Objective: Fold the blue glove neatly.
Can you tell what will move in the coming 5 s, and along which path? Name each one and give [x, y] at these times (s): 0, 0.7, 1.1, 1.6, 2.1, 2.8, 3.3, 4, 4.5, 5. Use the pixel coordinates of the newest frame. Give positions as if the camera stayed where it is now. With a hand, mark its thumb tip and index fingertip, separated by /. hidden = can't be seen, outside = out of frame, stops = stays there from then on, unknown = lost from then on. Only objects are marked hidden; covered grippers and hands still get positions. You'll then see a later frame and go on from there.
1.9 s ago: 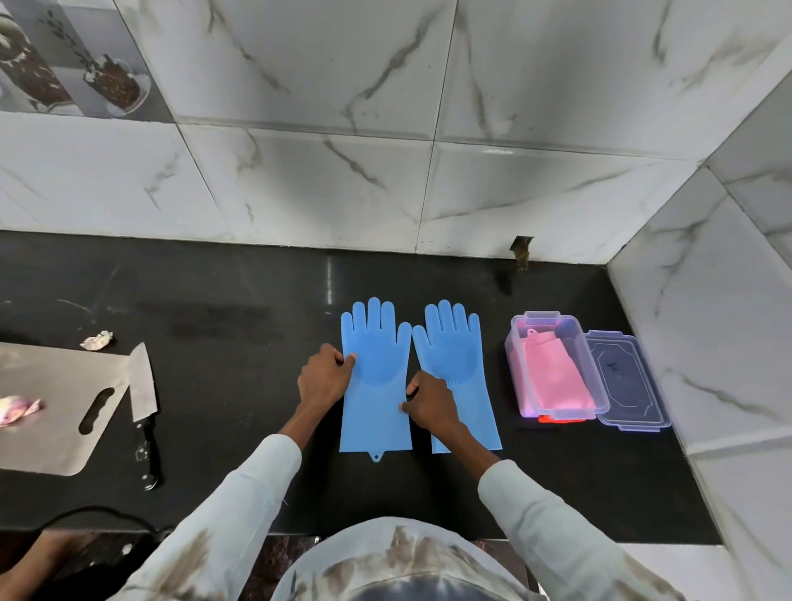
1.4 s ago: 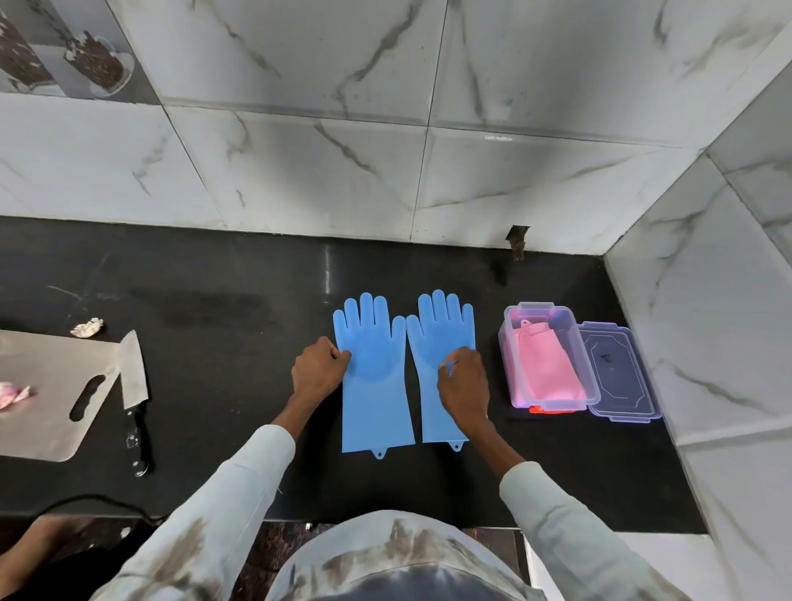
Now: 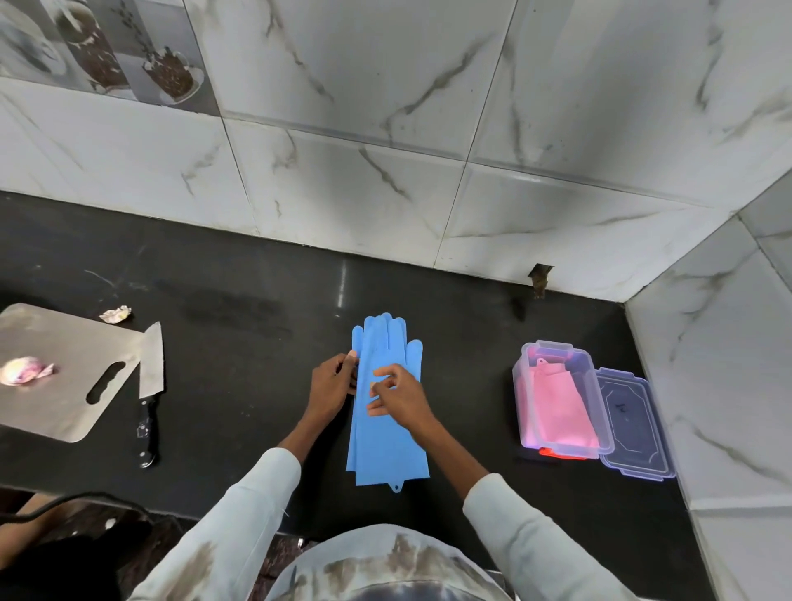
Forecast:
blue rubber glove: [355, 403] [413, 417] hidden hidden hidden hidden hidden hidden hidden hidden
blue rubber glove: [389, 409] [384, 397] [386, 398] [388, 394] [388, 395] [390, 394] [392, 395] [392, 369] [390, 385] [389, 378]
left hand: [354, 354]/[361, 374] [364, 350]/[355, 354] [363, 361]/[354, 364] [359, 354]/[353, 355] [360, 367]/[349, 364] [352, 395]/[355, 396] [364, 425]/[363, 374] [374, 383]/[372, 402] [363, 379]/[358, 399] [364, 369]/[357, 382]
right hand: [376, 383]/[377, 375] [417, 377]/[423, 386] [416, 378]/[422, 385] [416, 371]/[421, 375] [413, 382]/[420, 390] [418, 378]/[423, 386] [416, 381]/[423, 391] [433, 413]/[424, 378] [418, 390]/[410, 395] [416, 371]/[416, 381]

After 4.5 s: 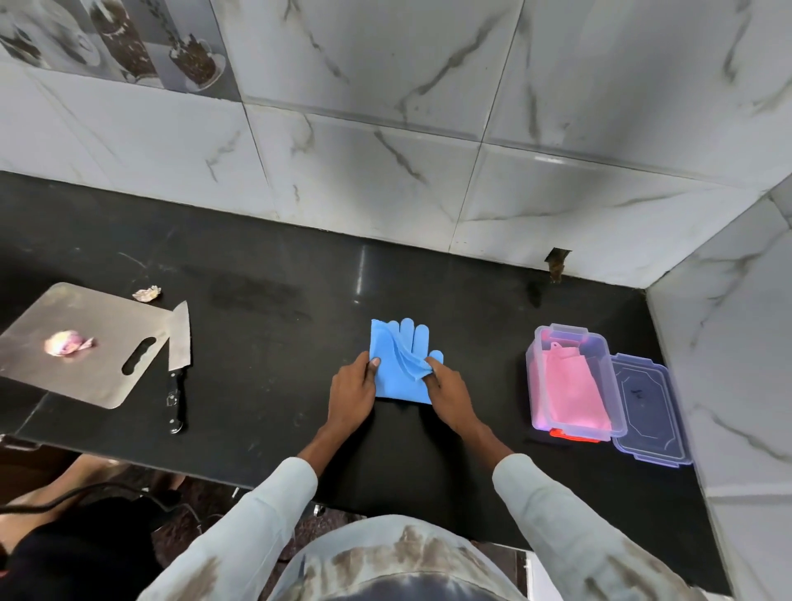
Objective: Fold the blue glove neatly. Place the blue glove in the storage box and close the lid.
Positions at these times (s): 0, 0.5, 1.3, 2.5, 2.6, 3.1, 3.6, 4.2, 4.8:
blue rubber glove: [401, 363] [400, 355] [402, 348] [405, 349] [405, 349] [400, 351] [426, 346] [553, 340] [609, 372]
left hand: [374, 356]/[369, 375] [375, 347]/[369, 360] [380, 353]/[382, 328] [387, 350]/[387, 323] [380, 342]/[387, 320] [375, 342]/[370, 339] [397, 319]/[398, 334] [527, 321]/[507, 317] [570, 350]/[557, 340]
right hand: [428, 369]/[420, 373] [426, 349]/[426, 360] [424, 357]/[436, 335] [422, 359]/[445, 341] [426, 355]/[438, 340] [426, 351]/[431, 344] [453, 338]/[452, 339] [570, 322]/[578, 321] [618, 352]/[622, 346]

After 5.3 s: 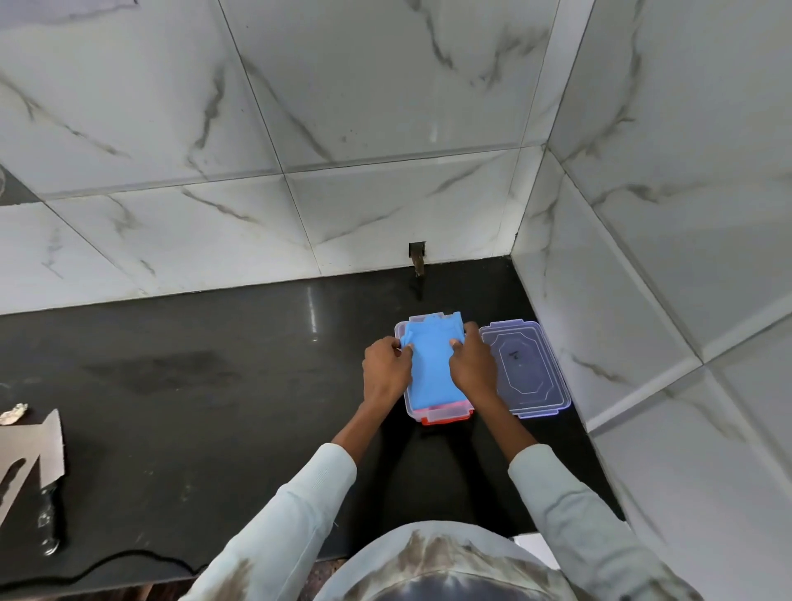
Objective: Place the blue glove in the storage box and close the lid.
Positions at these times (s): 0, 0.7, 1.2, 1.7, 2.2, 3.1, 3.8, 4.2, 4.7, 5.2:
blue rubber glove: [433, 361] [422, 352] [411, 356] [409, 349] [415, 379] stops
clear plastic lid: [523, 368] [523, 368] [523, 368] [523, 368] [523, 368] [497, 376] [457, 315] [429, 343] [431, 364] [434, 366]
left hand: [409, 342]/[406, 350] [429, 384]/[427, 361] [432, 395]/[426, 357] [436, 381]/[424, 347] [415, 369]/[418, 343] [411, 370]/[395, 342] [422, 320]/[435, 320] [398, 333]/[404, 336] [392, 356]/[399, 349] [396, 356]/[395, 349]
right hand: [451, 338]/[463, 327] [430, 347]/[449, 334] [417, 373]/[443, 337] [413, 371]/[445, 336] [500, 348]/[505, 342] [511, 389]/[537, 380] [410, 341]/[423, 329] [461, 344]/[470, 345] [457, 363]/[466, 367] [463, 362]/[470, 363]

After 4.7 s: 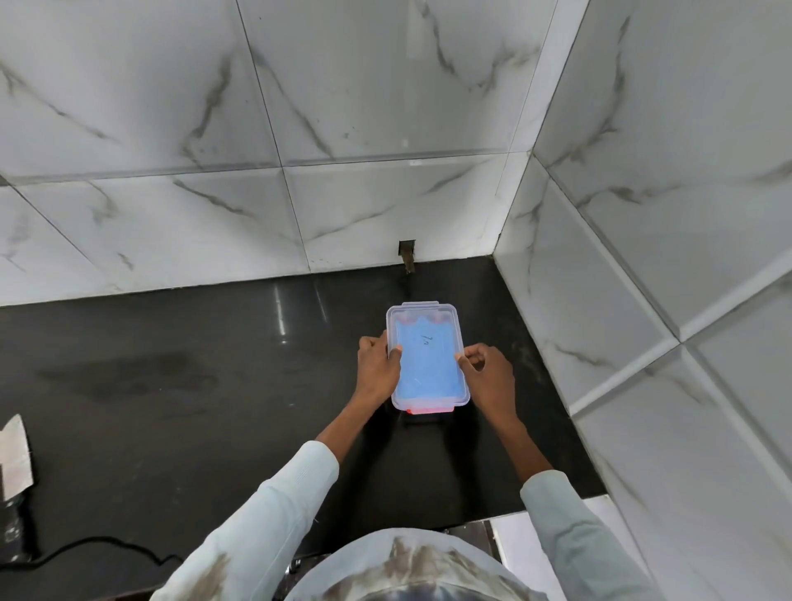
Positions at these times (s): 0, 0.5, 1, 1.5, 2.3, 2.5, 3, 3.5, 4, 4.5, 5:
clear plastic box with red latches: [427, 367] [427, 367] [430, 359] [435, 354] [436, 351] [436, 347] [424, 391] [434, 387] [425, 344] [419, 325] [419, 323]
clear plastic lid: [427, 356] [429, 358] [429, 355] [434, 350] [433, 348] [433, 344] [424, 388] [435, 383] [424, 344] [417, 327] [417, 325]
left hand: [392, 348]/[398, 342] [396, 348]/[393, 342] [400, 347]/[400, 359] [408, 343]/[393, 346] [447, 402]/[454, 363] [444, 395]/[453, 364] [405, 356]/[411, 343] [416, 400]/[416, 376] [426, 382]/[413, 338] [417, 371]/[402, 322] [401, 372]/[402, 323]
right hand: [456, 353]/[463, 357] [460, 353]/[465, 354] [458, 347]/[458, 361] [469, 359]/[472, 371] [468, 358]/[469, 368] [462, 356]/[469, 354] [444, 354]/[434, 348] [425, 344]/[433, 329] [442, 349]/[434, 347] [442, 367]/[427, 350] [436, 365]/[428, 344]

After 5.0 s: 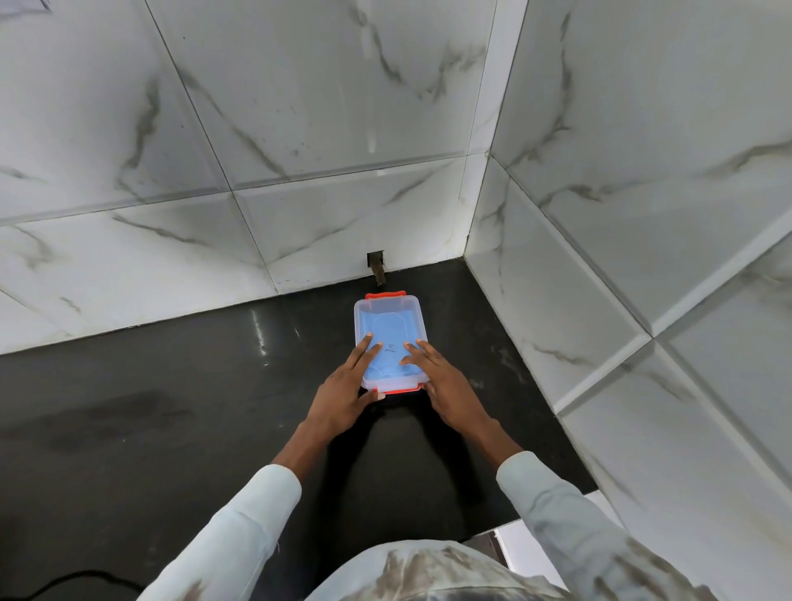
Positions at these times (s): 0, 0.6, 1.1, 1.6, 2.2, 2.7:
clear plastic box with red latches: [391, 343] [390, 344] [390, 344] [391, 343] [422, 353] [483, 352]
clear plastic lid: [391, 342] [390, 343] [390, 343] [391, 343] [422, 353] [483, 352]
left hand: [380, 392]/[377, 341] [375, 388]/[375, 341] [390, 396]/[377, 345] [382, 375]/[374, 345] [414, 375]/[409, 349] [471, 368]/[471, 346]
right hand: [415, 380]/[405, 360] [414, 381]/[406, 356] [405, 385]/[406, 358] [404, 379]/[407, 355] [444, 357]/[449, 344] [502, 361]/[512, 346]

